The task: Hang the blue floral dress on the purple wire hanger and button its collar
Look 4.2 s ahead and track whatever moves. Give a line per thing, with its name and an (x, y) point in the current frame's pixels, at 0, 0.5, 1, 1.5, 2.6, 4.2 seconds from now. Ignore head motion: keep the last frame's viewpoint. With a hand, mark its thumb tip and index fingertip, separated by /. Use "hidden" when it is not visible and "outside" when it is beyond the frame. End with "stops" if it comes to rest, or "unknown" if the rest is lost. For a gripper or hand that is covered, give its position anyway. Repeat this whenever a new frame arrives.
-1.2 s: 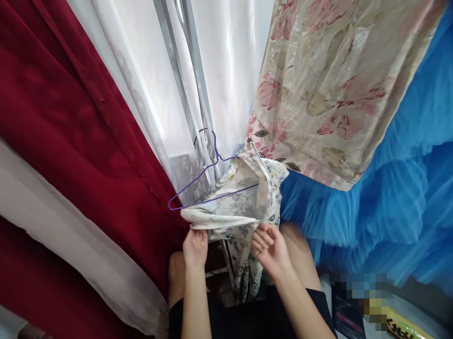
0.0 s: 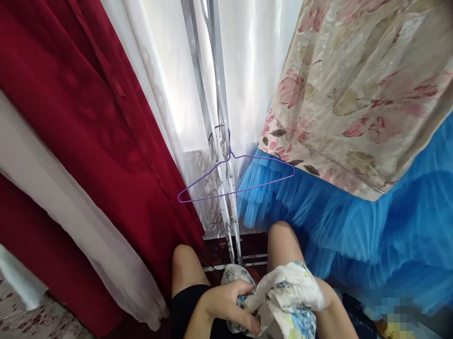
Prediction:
blue floral dress: (280, 301) (265, 287) (259, 257) (236, 240) (216, 236) (236, 234)
left hand: (262, 322)/(269, 313) (228, 271)/(222, 263) (211, 258)/(212, 259) (193, 224)/(193, 224) (171, 204)/(172, 202) (176, 190)/(178, 199)

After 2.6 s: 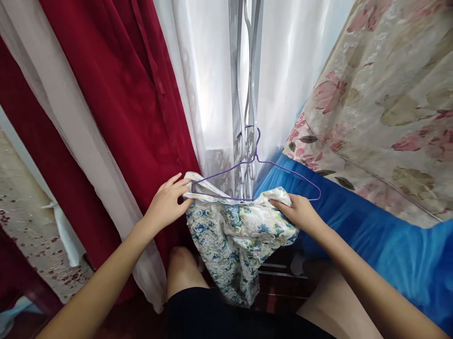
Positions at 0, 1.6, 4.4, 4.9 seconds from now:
blue floral dress: (234, 235) (255, 238) (234, 239) (233, 235)
left hand: (194, 198)/(195, 196) (200, 185)/(200, 193) (212, 260)/(223, 251) (221, 262)/(217, 257)
right hand: (273, 201)/(276, 206) (317, 182)/(301, 191) (268, 278)/(261, 277) (260, 261)/(262, 271)

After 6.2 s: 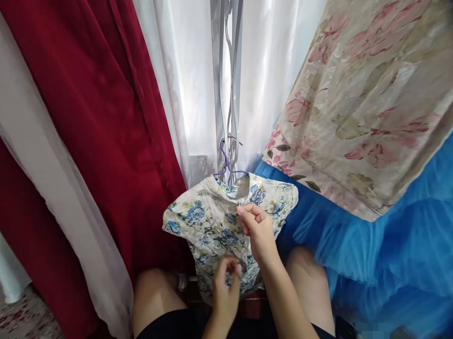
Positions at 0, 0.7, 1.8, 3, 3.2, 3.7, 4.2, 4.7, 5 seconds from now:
blue floral dress: (225, 231) (223, 231) (244, 239) (273, 286) (301, 287) (251, 230) (234, 235) (233, 231) (229, 229)
left hand: (238, 263)/(240, 263) (185, 178)/(186, 176) (204, 227)/(206, 224) (258, 283)/(258, 280) (256, 288)/(247, 289) (236, 243)/(228, 252) (186, 221)/(185, 219) (172, 188)/(175, 184) (175, 174)/(179, 172)
right hand: (238, 207)/(238, 215) (231, 223)/(236, 232) (260, 239)/(265, 251) (285, 263)/(283, 264) (302, 245)/(307, 245) (248, 179)/(247, 182) (251, 186)/(253, 185) stops

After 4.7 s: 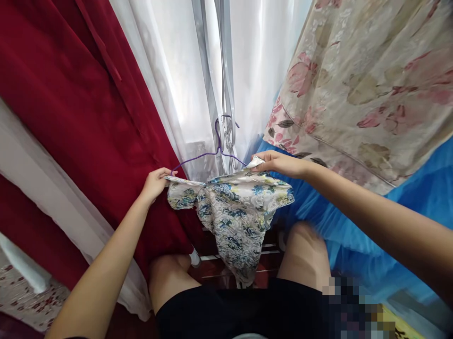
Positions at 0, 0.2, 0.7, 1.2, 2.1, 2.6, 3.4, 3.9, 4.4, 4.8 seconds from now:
blue floral dress: (235, 217) (232, 215) (237, 223) (234, 231) (225, 235) (243, 224) (235, 233) (234, 228) stops
purple wire hanger: (218, 163) (218, 163) (219, 153) (183, 162) (233, 160) (243, 159) stops
left hand: (171, 180)/(174, 176) (172, 165)/(176, 163) (193, 149)/(195, 153) (188, 153)/(191, 163) unknown
right hand: (250, 172)/(255, 172) (249, 172)/(252, 171) (250, 165)/(249, 170) (204, 179)/(208, 182) (296, 178)/(292, 188) (296, 167)/(292, 171) unknown

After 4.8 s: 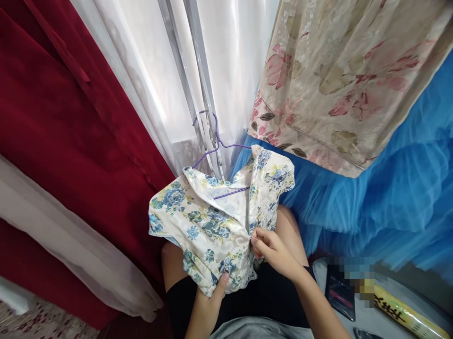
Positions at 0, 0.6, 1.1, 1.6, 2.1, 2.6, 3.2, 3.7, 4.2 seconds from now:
blue floral dress: (225, 224) (227, 219) (234, 208) (227, 211) (233, 219) (221, 203) (261, 220) (246, 256) (277, 259)
left hand: (224, 272)/(215, 254) (212, 262)/(202, 258) (251, 238)/(250, 236) (248, 251)/(252, 254) (222, 172)/(228, 168) (146, 173)/(147, 176) (229, 210)/(232, 210) (243, 212)/(247, 207) (239, 275)/(233, 277)
right hand: (249, 238)/(256, 249) (252, 234)/(253, 245) (253, 232)/(255, 243) (233, 161)/(232, 169) (230, 173)/(235, 181) (230, 205)/(235, 211) (277, 211)/(281, 223) (253, 234)/(252, 246) (298, 216)/(291, 231)

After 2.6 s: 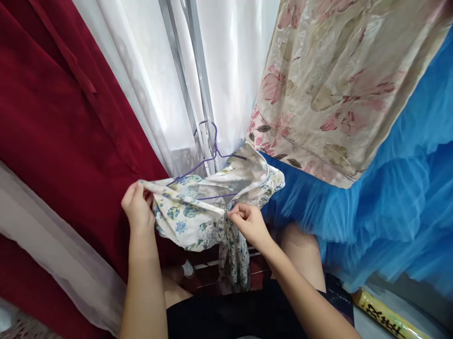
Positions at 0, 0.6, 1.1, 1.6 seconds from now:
blue floral dress: (219, 212) (258, 229) (244, 267) (274, 270)
left hand: (144, 179)/(146, 183) (227, 219)/(229, 219) (241, 222)/(245, 216) (236, 288)/(229, 291)
right hand: (228, 214)/(233, 220) (274, 221)/(278, 233) (251, 244)/(249, 256) (294, 226)/(288, 241)

